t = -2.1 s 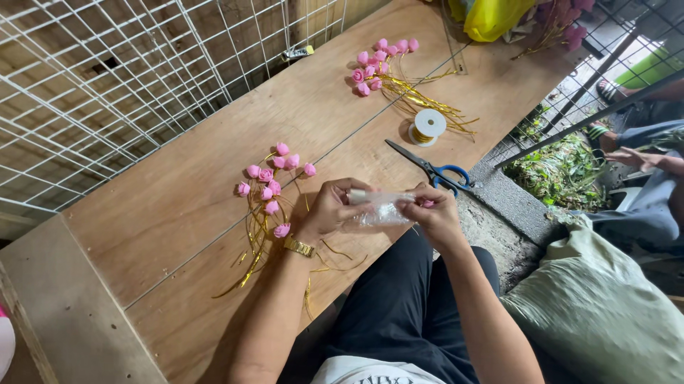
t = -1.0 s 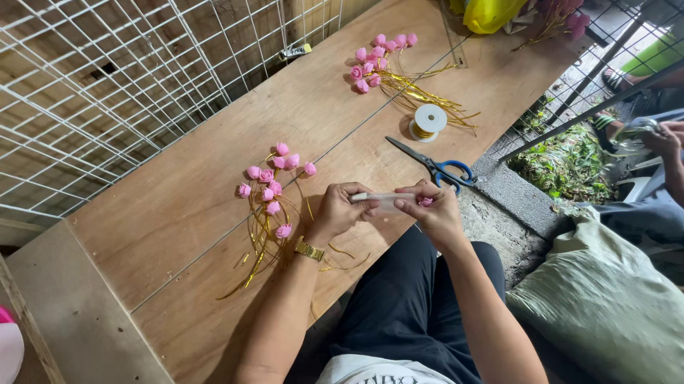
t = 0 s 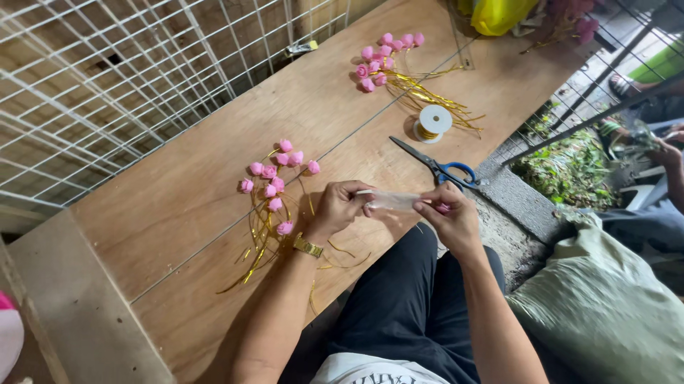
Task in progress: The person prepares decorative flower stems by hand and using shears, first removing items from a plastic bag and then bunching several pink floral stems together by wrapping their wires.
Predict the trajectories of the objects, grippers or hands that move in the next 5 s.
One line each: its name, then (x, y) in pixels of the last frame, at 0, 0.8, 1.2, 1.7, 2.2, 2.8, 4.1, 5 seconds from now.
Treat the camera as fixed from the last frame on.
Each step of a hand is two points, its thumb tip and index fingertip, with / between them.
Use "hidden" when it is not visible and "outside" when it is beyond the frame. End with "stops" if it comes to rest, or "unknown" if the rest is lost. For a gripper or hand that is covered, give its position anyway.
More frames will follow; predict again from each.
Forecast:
small clear plastic bag: (391, 202) (376, 189) (308, 174) (175, 195) outside outside hidden hidden
pink foam rosebud: (432, 204) (422, 197) hidden hidden hidden hidden hidden (387, 193)
left hand: (374, 193)/(378, 191) (357, 186)/(357, 184) (290, 178)/(290, 172) (158, 221)/(133, 206) (13, 254)/outside (47, 228)/outside (36, 200)/(5, 209) (385, 200)/(388, 179)
right hand: (414, 206)/(419, 194) (401, 184)/(397, 177) (389, 191)/(372, 185) (382, 197)/(368, 194) (376, 198)/(363, 198) (375, 198)/(362, 197) (377, 196)/(363, 197) (398, 159)/(378, 147)

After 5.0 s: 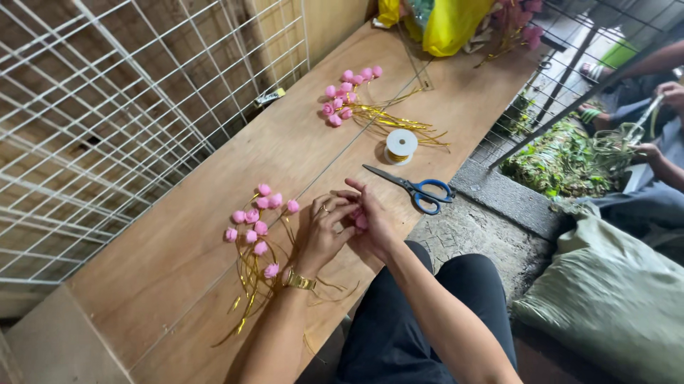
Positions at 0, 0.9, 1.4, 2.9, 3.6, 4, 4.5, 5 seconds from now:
white spool of gold wire: (401, 146) (395, 155) (376, 194) (350, 189) (352, 196) stops
blue-handled scissors: (409, 187) (409, 187) (409, 187) (409, 187) (406, 187) (410, 194) (399, 256) (402, 255)
pink foam rosebud: (361, 221) (334, 205) (325, 225) (293, 213) (291, 213) (297, 212) stops
left hand: (360, 228)/(359, 208) (335, 212)/(340, 196) (325, 196)/(328, 217) (305, 194)/(311, 194) (299, 194)/(307, 196) (308, 194)/(313, 198) stops
right hand: (366, 187)/(347, 178) (387, 161)/(393, 134) (389, 189)/(382, 173) (382, 201)/(360, 198) (428, 196)/(405, 172) (423, 212)/(417, 188) (377, 259)/(380, 256) (387, 255)/(390, 270)

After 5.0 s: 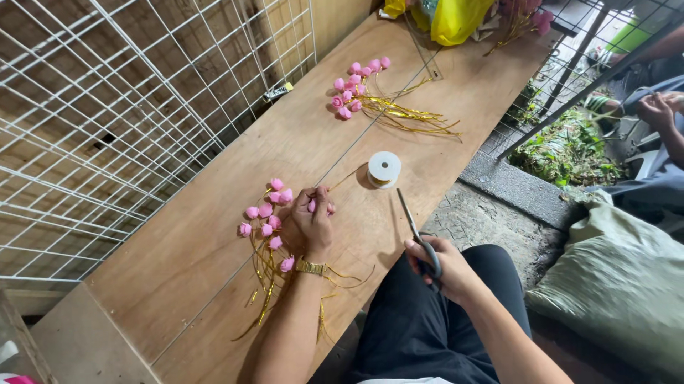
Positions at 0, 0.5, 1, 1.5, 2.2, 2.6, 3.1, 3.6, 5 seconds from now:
white spool of gold wire: (384, 170) (384, 170) (413, 158) (409, 144) stops
blue-handled scissors: (420, 242) (444, 219) (443, 222) (398, 210) (402, 204) (397, 196) stops
pink foam rosebud: (312, 206) (306, 206) (304, 208) (303, 209) (301, 210) (315, 206) (334, 206) (333, 204) (346, 196)
cut piece of gold wire: hidden hidden hidden hidden (340, 191) (360, 196) (371, 211) (379, 241) (377, 244)
left hand: (322, 186)/(328, 189) (312, 187)/(320, 190) (311, 190)/(319, 195) (308, 189)/(318, 196) (304, 190)/(314, 194) (326, 188)/(332, 193) (357, 192)/(356, 203) (324, 183)/(340, 204) (346, 195)/(348, 184)
right hand: (404, 243)/(407, 258) (430, 208)/(428, 226) (431, 218)/(430, 233) (392, 199)/(386, 221) (384, 206)/(393, 214) (415, 200)/(399, 175) (354, 209)/(352, 191) (365, 200)/(365, 195) (361, 201)/(361, 197)

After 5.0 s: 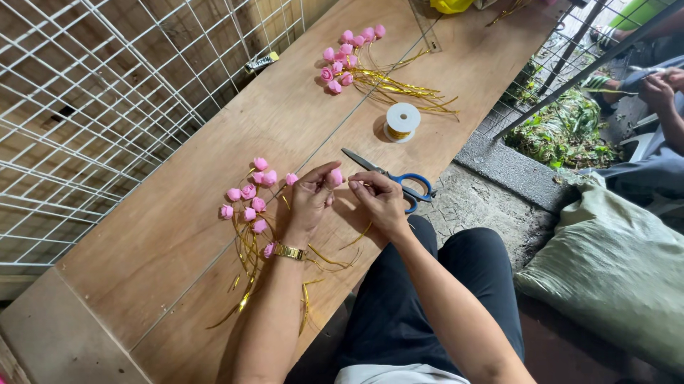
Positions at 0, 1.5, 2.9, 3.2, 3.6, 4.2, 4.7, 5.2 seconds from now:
left hand: (335, 176)/(337, 164) (353, 184)/(343, 184) stops

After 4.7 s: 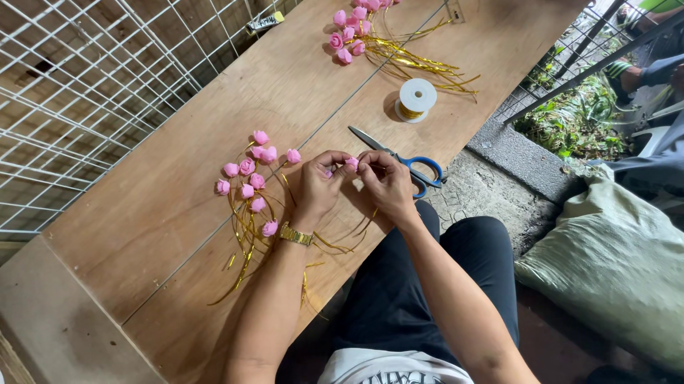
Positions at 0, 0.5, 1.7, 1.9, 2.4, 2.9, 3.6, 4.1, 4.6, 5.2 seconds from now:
cut piece of gold wire: (373, 218) (375, 217) (374, 215) (372, 214) (372, 214) (370, 206) (372, 218) (374, 209) (375, 212) (369, 200)

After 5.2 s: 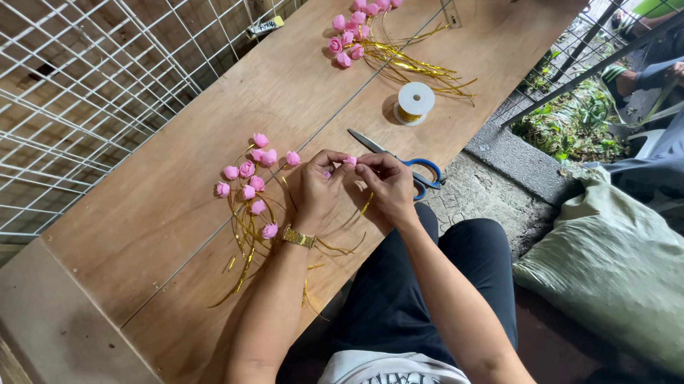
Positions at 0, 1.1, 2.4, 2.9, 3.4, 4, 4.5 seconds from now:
pink foam rosebud: (349, 161) (345, 158) (341, 160) (314, 155) (325, 157) (345, 162) (348, 163)
cut piece of gold wire: (368, 202) (364, 197) (379, 214) (357, 170) (361, 195) (365, 228) (368, 229)
left hand: (353, 161)/(350, 157) (349, 157)/(346, 153) (349, 157)/(348, 152) (330, 151)/(323, 144) (342, 154)/(337, 144) (344, 155)/(347, 148) (348, 158)/(349, 156)
right hand: (357, 166)/(360, 161) (358, 167)/(358, 153) (358, 161)/(357, 155) (360, 178)/(357, 169) (416, 184)/(417, 166) (360, 171)/(361, 164) (358, 170)/(359, 167)

